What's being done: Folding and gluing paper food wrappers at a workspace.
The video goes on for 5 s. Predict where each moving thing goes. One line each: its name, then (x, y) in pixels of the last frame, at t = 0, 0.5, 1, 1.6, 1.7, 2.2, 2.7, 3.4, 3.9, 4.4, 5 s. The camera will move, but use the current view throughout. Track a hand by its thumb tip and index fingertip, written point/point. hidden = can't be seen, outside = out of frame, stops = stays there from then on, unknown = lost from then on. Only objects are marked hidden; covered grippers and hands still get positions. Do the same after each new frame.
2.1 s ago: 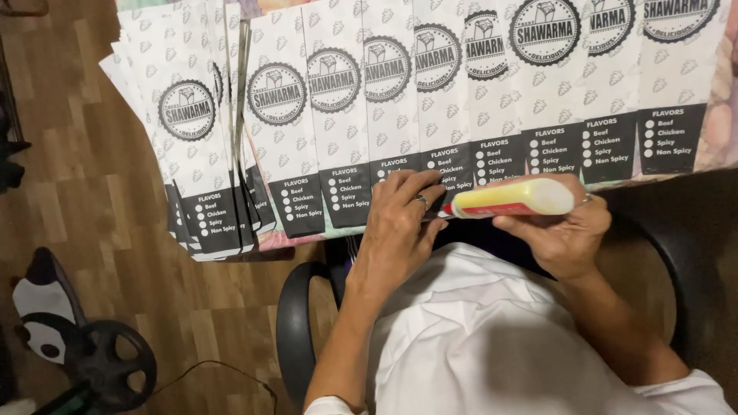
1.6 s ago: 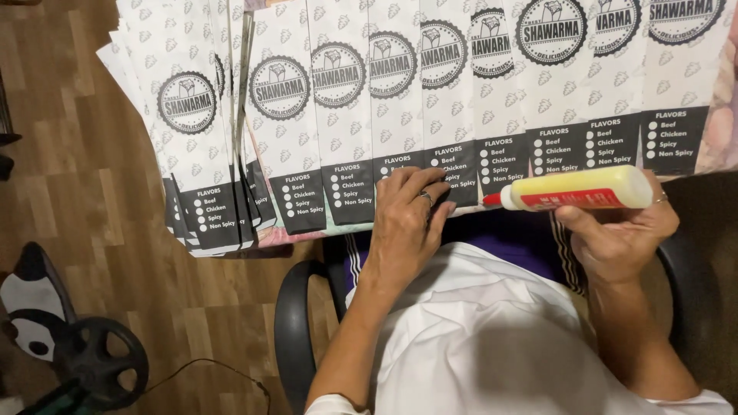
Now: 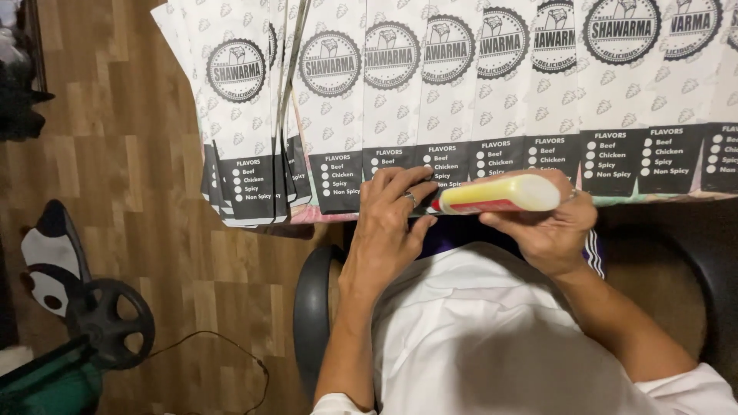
white glue bottle with red tip: (499, 195) (543, 194) (492, 199) (537, 191) (518, 191) (421, 195) (480, 189) (461, 194) (423, 189) (346, 200) (387, 198)
left hand: (432, 217)/(434, 183) (441, 201)/(435, 185) (413, 197)/(435, 183) (390, 192)/(389, 185) (386, 195)/(383, 191) (379, 223)/(378, 195) (383, 204)/(379, 193) (352, 213)/(375, 192) (324, 208)/(319, 197) (328, 228)/(318, 198) (325, 212)/(318, 200)
right hand: (482, 215)/(496, 194) (533, 210)/(569, 186) (471, 219)/(478, 190) (532, 209)/(576, 179) (509, 210)/(544, 179) (422, 208)/(437, 185) (477, 203)/(503, 184) (456, 208)/(477, 185) (426, 204)/(453, 175) (362, 208)/(373, 185) (392, 213)/(405, 191)

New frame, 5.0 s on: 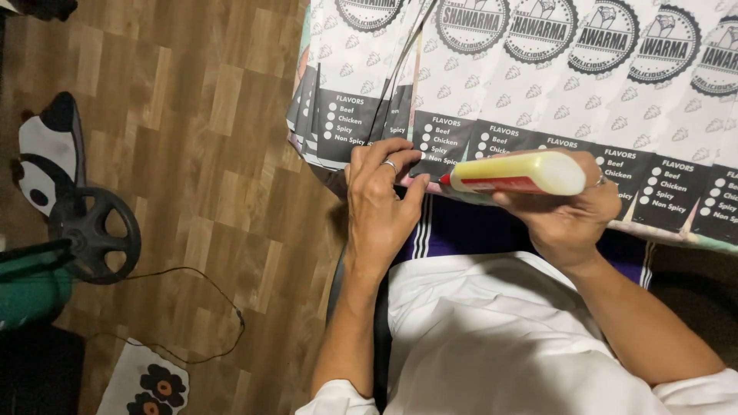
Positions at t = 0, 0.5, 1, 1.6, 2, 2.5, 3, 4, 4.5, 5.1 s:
white glue bottle with red tip: (515, 174) (500, 170) (628, 174) outside outside outside stops
left hand: (424, 173)/(419, 158) (389, 183)/(418, 156) (415, 183)/(432, 164) (504, 192)/(520, 178) outside outside outside outside outside outside
right hand: (495, 194)/(517, 175) (484, 188)/(515, 167) (625, 192)/(638, 173) outside outside outside outside outside outside outside

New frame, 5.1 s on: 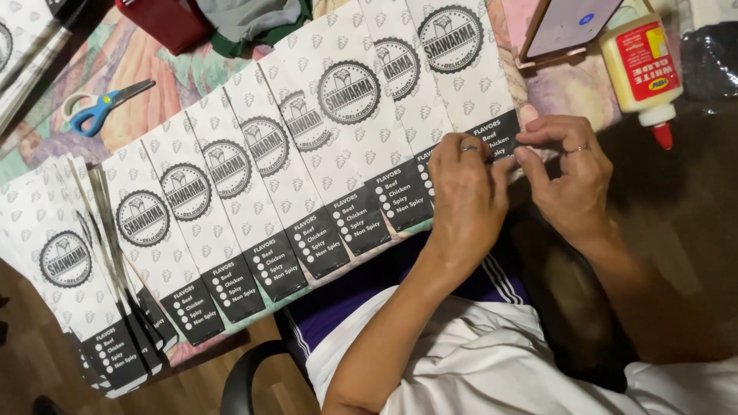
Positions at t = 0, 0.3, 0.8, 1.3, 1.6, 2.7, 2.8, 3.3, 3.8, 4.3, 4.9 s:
shawarma paper wrapper: (407, 95) (407, 95) (407, 95) (407, 95) (404, 98) (414, 95) (414, 95) (415, 96) (413, 98) (411, 98) (395, 112)
left hand: (501, 162)/(490, 158) (483, 169)/(487, 159) (472, 182)/(488, 160) (473, 202)/(492, 164) (429, 206)/(435, 190) (442, 201)/(440, 201) (442, 197)/(440, 197) (442, 198)/(438, 197) (457, 192)/(442, 197) (443, 201)/(443, 201) (394, 234)/(384, 226)
right hand: (523, 140)/(529, 137) (520, 140)/(526, 137) (514, 142)/(526, 136) (532, 138)/(527, 137) (517, 157)/(507, 140) (476, 185)/(475, 183) (473, 182)/(475, 181) (455, 181)/(471, 166) (461, 172)/(469, 168) (453, 179)/(467, 168) (416, 227)/(410, 212)

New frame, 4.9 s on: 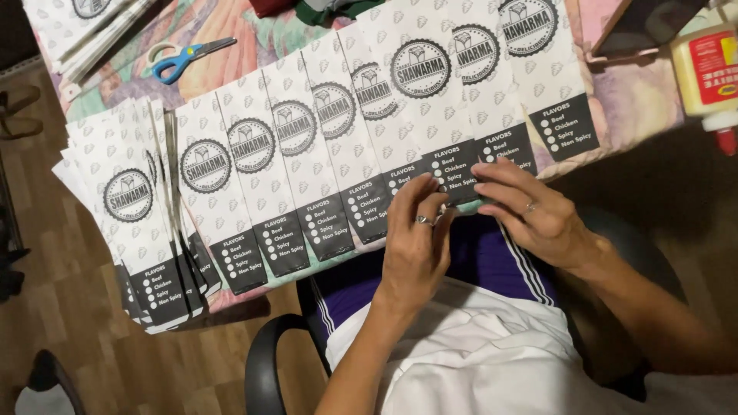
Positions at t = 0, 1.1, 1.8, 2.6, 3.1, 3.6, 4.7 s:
shawarma paper wrapper: (428, 95) (432, 97) (431, 99) (429, 99) (426, 101) (448, 93) (448, 93)
left hand: (452, 206)/(446, 195) (458, 206)/(453, 205) (453, 198)/(445, 199) (458, 197)/(445, 197) (436, 214)/(451, 203) (402, 228)/(396, 217) (412, 214)/(408, 225)
right hand: (475, 201)/(473, 185) (481, 196)/(479, 194) (467, 185)/(481, 179) (477, 175)/(478, 175) (480, 177)/(474, 177) (443, 210)/(438, 192) (430, 205)/(441, 209)

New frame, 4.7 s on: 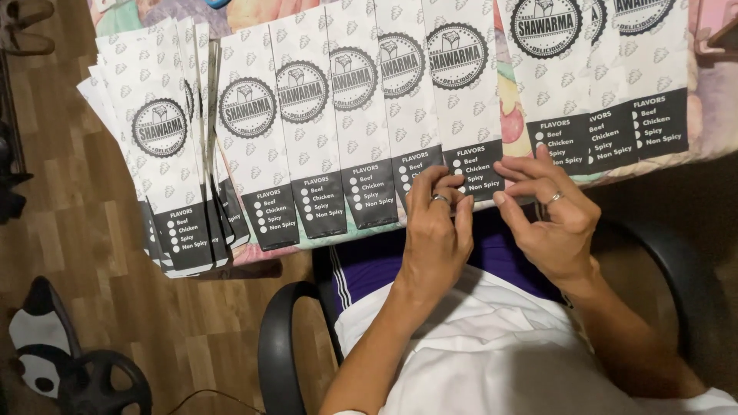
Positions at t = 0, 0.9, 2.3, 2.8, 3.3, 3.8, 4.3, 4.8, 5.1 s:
shawarma paper wrapper: (461, 88) (456, 90) (462, 93) (480, 94) (493, 117) stops
shawarma paper wrapper: (405, 95) (405, 95) (400, 98) (416, 98) (417, 101) (419, 100) (421, 101) (416, 107) (418, 108)
left hand: (468, 194)/(459, 205) (463, 193)/(456, 187) (437, 221)/(428, 192) (441, 225)/(427, 197) (435, 230)/(438, 216) (435, 214)/(431, 216) (435, 210)/(428, 205) (455, 206)/(430, 193) (430, 210)/(430, 201)
right hand: (493, 188)/(504, 193) (499, 180)/(500, 180) (489, 198)/(487, 174) (454, 216)/(450, 192) (456, 212)/(453, 202) (461, 204)/(464, 205) (443, 197)/(466, 188) (460, 190)/(464, 192) (467, 187)/(465, 191)

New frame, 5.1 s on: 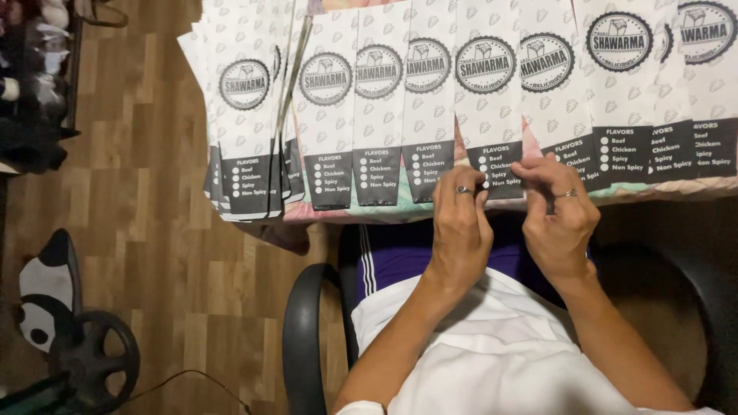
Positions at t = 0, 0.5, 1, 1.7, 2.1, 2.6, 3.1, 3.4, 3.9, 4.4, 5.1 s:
shawarma paper wrapper: (489, 92) (493, 98) (539, 84) stops
shawarma paper wrapper: (428, 93) (428, 93) (429, 96) (450, 97) (461, 98) (462, 98) (462, 98) (462, 98) (460, 98) (461, 99) (519, 84)
left hand: (483, 189)/(484, 181) (470, 202)/(470, 188) (491, 209)/(473, 172) (447, 209)/(449, 193) (451, 207)/(455, 205) (453, 200)/(450, 204) (454, 198)/(448, 199) (443, 194)/(446, 188) (446, 192)/(446, 180) (416, 196)/(423, 168) (444, 179)/(419, 151)
right hand: (523, 171)/(522, 174) (525, 182)/(517, 172) (533, 182)/(528, 163) (462, 207)/(464, 190) (476, 204)/(477, 200) (479, 193)/(486, 202) (466, 189)/(484, 186) (484, 183)/(485, 188) (480, 181)/(485, 179) (484, 188)/(478, 175) (529, 186)/(527, 155)

